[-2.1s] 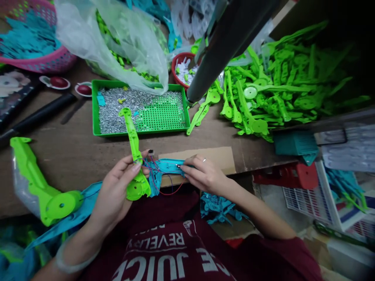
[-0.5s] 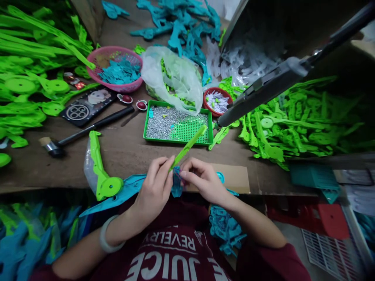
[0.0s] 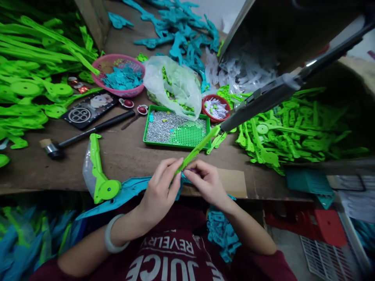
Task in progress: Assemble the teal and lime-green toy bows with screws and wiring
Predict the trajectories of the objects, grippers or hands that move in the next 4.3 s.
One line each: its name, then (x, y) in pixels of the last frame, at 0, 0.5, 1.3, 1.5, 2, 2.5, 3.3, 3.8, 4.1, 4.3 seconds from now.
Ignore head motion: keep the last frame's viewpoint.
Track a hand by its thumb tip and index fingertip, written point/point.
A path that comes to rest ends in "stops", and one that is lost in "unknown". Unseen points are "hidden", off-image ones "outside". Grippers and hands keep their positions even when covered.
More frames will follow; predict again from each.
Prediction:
lime-green bow limb half: (192, 155) (181, 151) (182, 149) (181, 148) (179, 149) (184, 153) (157, 161) (143, 155) stops
teal toy bow body with wiring: (138, 186) (139, 185) (143, 185) (143, 184) (142, 184) (141, 186) (148, 179) (119, 195) (159, 178) (159, 178)
left hand: (178, 174)/(186, 159) (186, 168)/(183, 159) (186, 170)/(177, 161) (185, 170)/(174, 163) (184, 168)/(173, 163) (184, 174)/(172, 167) (165, 188)/(151, 187) (155, 174)/(142, 174) stops
right hand: (185, 172)/(186, 174) (189, 169)/(189, 173) (188, 173)/(189, 180) (190, 173)/(188, 176) (193, 174)/(191, 176) (191, 176)/(192, 182) (187, 177)/(186, 180) (172, 163)/(169, 164) (178, 159)/(178, 160) (184, 160)/(185, 159)

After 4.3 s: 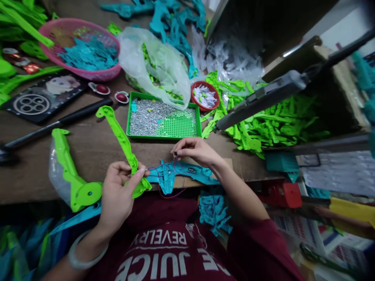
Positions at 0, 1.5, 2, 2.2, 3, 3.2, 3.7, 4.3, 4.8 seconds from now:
lime-green bow limb half: (127, 148) (116, 140) (115, 138) (108, 146) stops
teal toy bow body with wiring: (151, 176) (151, 176) (151, 176) (151, 176) (140, 178) (140, 178) (138, 178) (137, 179) (135, 180)
grey electric screwdriver: (264, 98) (264, 98) (267, 131) (262, 143) (254, 148) (245, 151) (247, 152) (243, 151) (257, 147)
left hand: (144, 169)/(128, 170) (144, 163)/(125, 163) (124, 151)/(118, 147) (143, 157)/(136, 146) (185, 177)/(187, 173) stops
right hand: (175, 154)/(176, 152) (239, 134)/(243, 125) (220, 149)/(224, 131) (216, 154)/(225, 137) (210, 158)/(216, 142) (206, 159)/(210, 146) (209, 159)/(210, 149) (206, 159)/(212, 147) (219, 154)/(227, 137)

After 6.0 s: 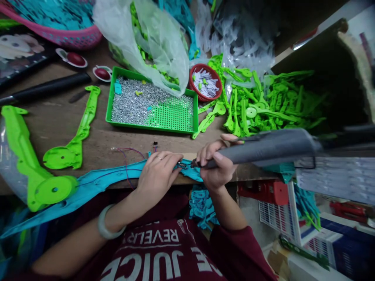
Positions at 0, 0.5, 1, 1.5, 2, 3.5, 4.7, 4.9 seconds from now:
teal toy bow body with wiring: (117, 174) (117, 174) (117, 175) (118, 175) (119, 176) (109, 185) (91, 151) (102, 178)
grey electric screwdriver: (261, 148) (257, 160) (250, 158) (247, 163) (258, 165) (270, 56) stops
left hand: (179, 167)/(182, 159) (179, 168)/(183, 161) (179, 167)/(183, 166) (178, 166)/(182, 162) (180, 166)/(183, 161) (171, 164)/(171, 146) (164, 165)/(170, 156) (158, 180)/(166, 178)
right hand: (213, 152)/(222, 139) (210, 157)/(222, 146) (217, 157)/(226, 145) (206, 159)/(218, 147) (217, 157)/(228, 146) (217, 135)/(240, 119) (185, 151)/(178, 148) (187, 152)/(181, 149)

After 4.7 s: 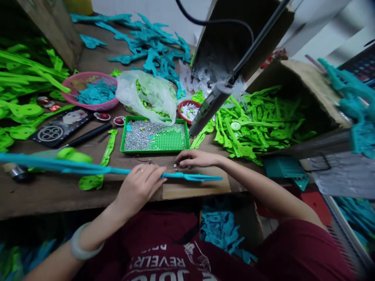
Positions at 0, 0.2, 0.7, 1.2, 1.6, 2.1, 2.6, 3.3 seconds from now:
teal toy bow body with wiring: (111, 170) (117, 192) (124, 197) stops
left hand: (163, 178)/(166, 170) (160, 193)/(165, 190) (160, 201)/(164, 199) (164, 205)/(164, 198) (170, 195)/(171, 184) (173, 192)/(178, 190) stops
right hand: (180, 166)/(175, 165) (183, 167)/(179, 165) (183, 175)/(184, 176) (187, 173)/(188, 175) (188, 174)/(186, 176) (189, 190)/(186, 192) (187, 187)/(184, 189) (186, 188)/(184, 190)

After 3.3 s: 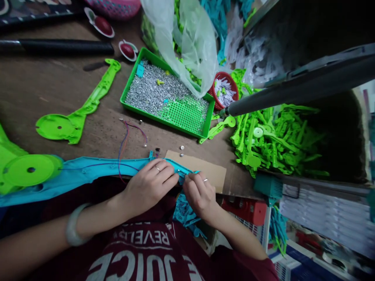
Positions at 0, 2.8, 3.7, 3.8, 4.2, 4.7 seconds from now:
teal toy bow body with wiring: (111, 167) (120, 165) stops
left hand: (174, 180)/(176, 178) (170, 186)/(176, 176) (173, 178)/(176, 173) (174, 178)/(176, 173) (174, 183)/(184, 177) (182, 176)/(186, 169)
right hand: (187, 179)/(184, 181) (240, 196)/(239, 193) (196, 172)/(184, 168) (197, 171)/(188, 167) (191, 171)/(188, 169) (197, 170)/(194, 168)

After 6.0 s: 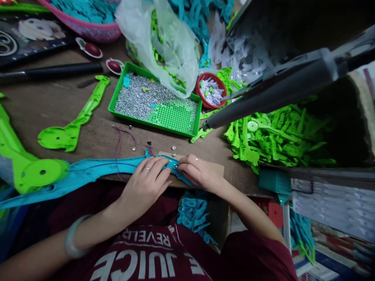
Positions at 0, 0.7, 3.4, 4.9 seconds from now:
right hand: (182, 172)/(176, 170) (181, 171)/(178, 172) (291, 193)/(297, 177) (167, 157)/(164, 157)

